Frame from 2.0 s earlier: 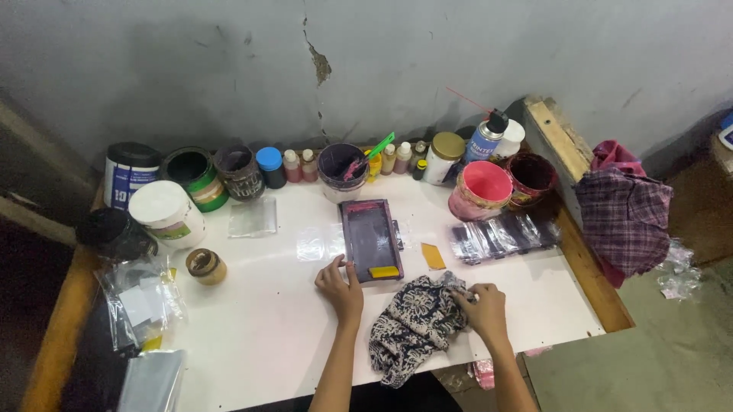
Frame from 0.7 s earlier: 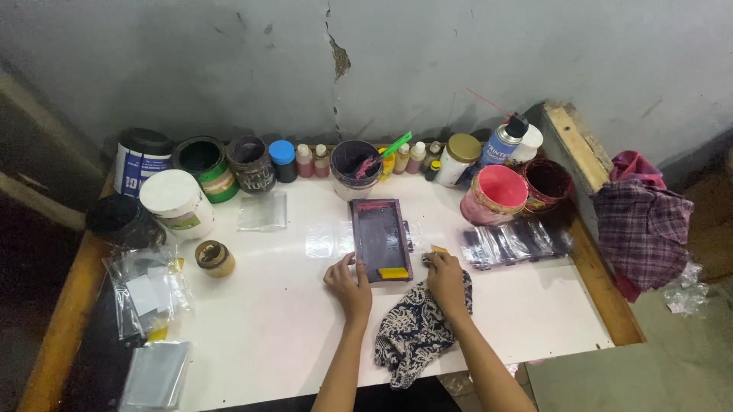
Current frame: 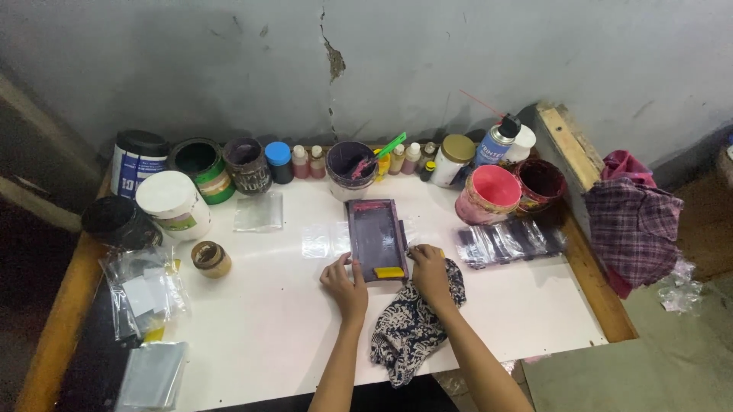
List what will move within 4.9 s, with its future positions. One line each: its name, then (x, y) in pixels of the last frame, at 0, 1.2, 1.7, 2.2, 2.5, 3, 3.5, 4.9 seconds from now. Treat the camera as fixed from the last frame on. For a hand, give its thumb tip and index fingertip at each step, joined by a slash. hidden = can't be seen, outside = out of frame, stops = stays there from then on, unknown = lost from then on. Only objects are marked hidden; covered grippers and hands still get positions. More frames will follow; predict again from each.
black and white patterned cloth: (412, 325) (416, 324) (416, 330) (439, 347) (475, 336) (499, 322) (517, 317) (517, 317)
left hand: (354, 262)/(349, 257) (354, 262)/(349, 257) (353, 262)/(348, 256) (355, 263)/(350, 255) (355, 263)/(350, 255) (354, 263)/(349, 256) (352, 264)/(347, 257) (390, 277)/(359, 248)
right hand: (418, 259)/(409, 252) (423, 261)/(406, 259) (426, 287)/(419, 273) (469, 307)/(474, 283) (516, 296)/(530, 289) (534, 282)/(548, 272) (452, 270)/(453, 257) (424, 261)/(415, 244)

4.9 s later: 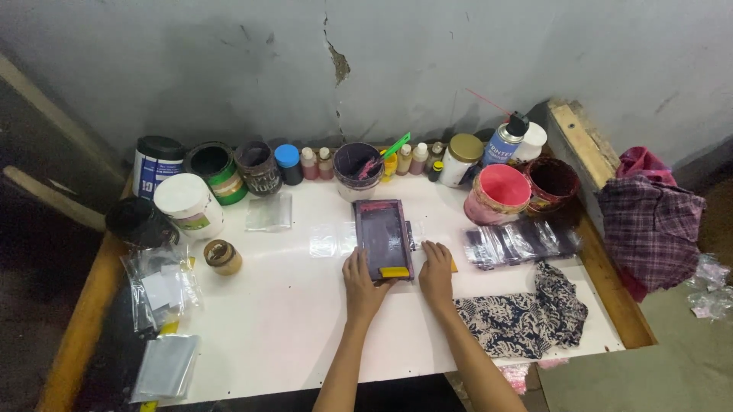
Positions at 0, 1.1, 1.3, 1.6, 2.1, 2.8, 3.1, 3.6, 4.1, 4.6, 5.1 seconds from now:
left hand: (395, 277)/(364, 248) (397, 275)/(365, 248) (398, 275)/(365, 248) (397, 275)/(365, 249) (395, 274)/(365, 248) (398, 276)/(369, 252) (397, 277)/(368, 246) (405, 290)/(369, 246) (377, 259)/(355, 238) (366, 262)/(353, 238) (369, 256)/(350, 238)

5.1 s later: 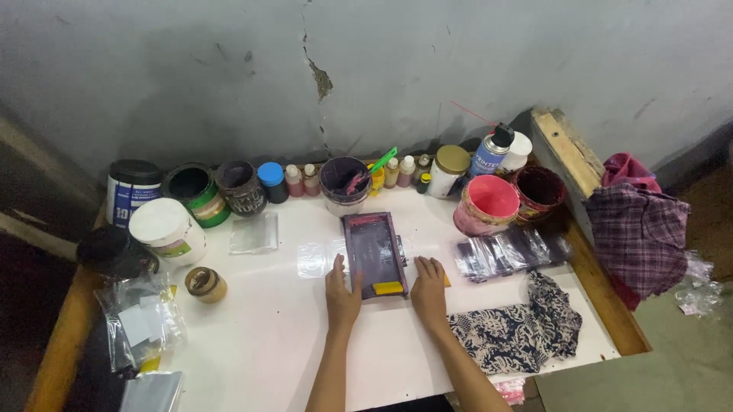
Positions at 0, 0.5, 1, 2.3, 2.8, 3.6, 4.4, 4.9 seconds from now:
black and white patterned cloth: (519, 332) (519, 332) (519, 332) (430, 345) (423, 338) (424, 332) stops
left hand: (359, 276)/(338, 257) (338, 278)/(328, 267) (341, 287)/(332, 275) stops
right hand: (423, 278)/(415, 260) (426, 278)/(419, 259) (442, 297)/(440, 278) (461, 296)/(463, 304) (422, 283)/(418, 276) (427, 277)/(418, 268) (430, 283)/(429, 268) (431, 285)/(428, 270)

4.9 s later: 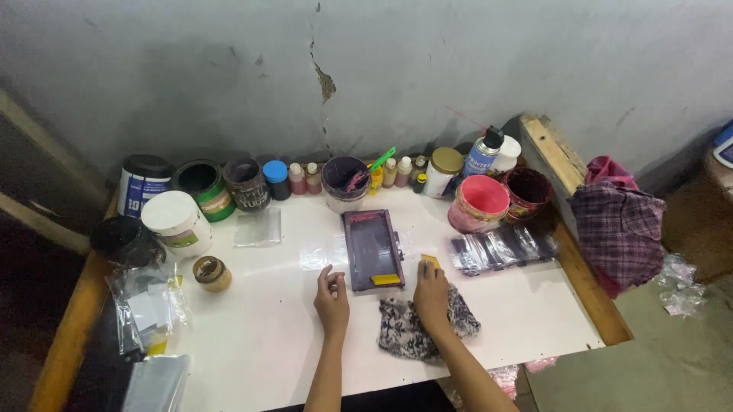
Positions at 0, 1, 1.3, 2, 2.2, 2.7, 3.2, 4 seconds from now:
black and white patterned cloth: (423, 325) (440, 339) (442, 330) stops
left hand: (339, 278)/(331, 267) (342, 286)/(334, 267) (354, 278)/(355, 264) (388, 293)/(350, 257) (390, 295)/(350, 252) (392, 289)/(350, 249) stops
right hand: (426, 279)/(424, 265) (437, 291)/(426, 278) (417, 279)/(412, 260) stops

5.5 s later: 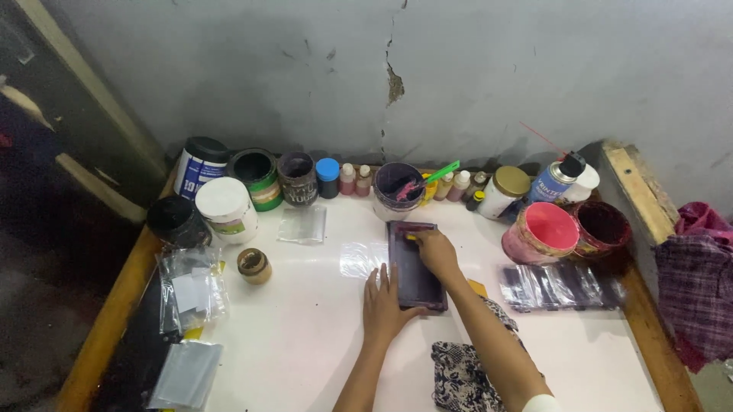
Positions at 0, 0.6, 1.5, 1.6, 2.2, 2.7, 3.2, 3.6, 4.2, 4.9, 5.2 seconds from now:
yellow rectangular squeegee: (416, 237) (414, 279) (422, 287) (419, 281) (418, 288) (420, 264) (412, 252) (413, 290) (405, 240) (416, 254) (415, 240)
right hand: (418, 238)/(411, 233) (421, 285)/(414, 281) (428, 294)/(419, 288) (421, 287)/(414, 279) (417, 291)/(413, 286) (419, 265)/(415, 261) (415, 254)/(410, 251) (418, 296)/(413, 291) (409, 242)/(402, 240) (427, 262)/(416, 256) (422, 242)/(412, 236)

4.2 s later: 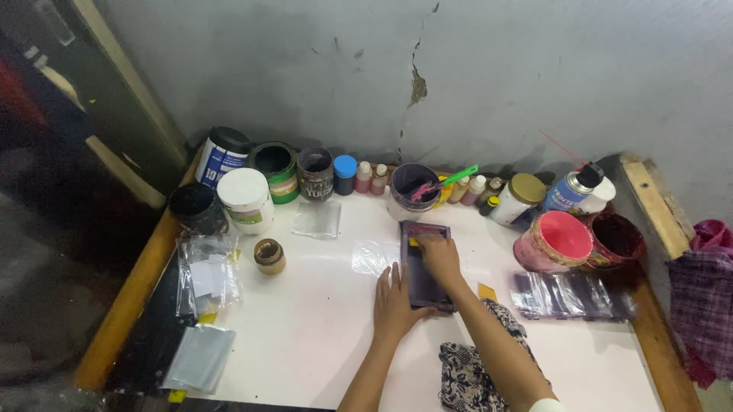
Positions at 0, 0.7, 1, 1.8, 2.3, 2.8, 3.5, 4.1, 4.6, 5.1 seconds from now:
yellow rectangular squeegee: (418, 241) (428, 256) (428, 242) (429, 278) (429, 280) (429, 280) (429, 253) (421, 276) (422, 298) (422, 302)
left hand: (437, 310)/(404, 263) (438, 310)/(406, 263) (438, 310)/(405, 262) (434, 312)/(406, 264) (425, 280)/(407, 251) (408, 271)/(410, 251) stops
right hand: (422, 243)/(415, 241) (439, 264)/(428, 257) (434, 244)/(424, 238) (435, 285)/(428, 279) (434, 283)/(427, 278) (436, 285)/(427, 280) (429, 261)/(430, 263) (427, 284)/(422, 281) (434, 304)/(423, 303) (434, 313)/(423, 298)

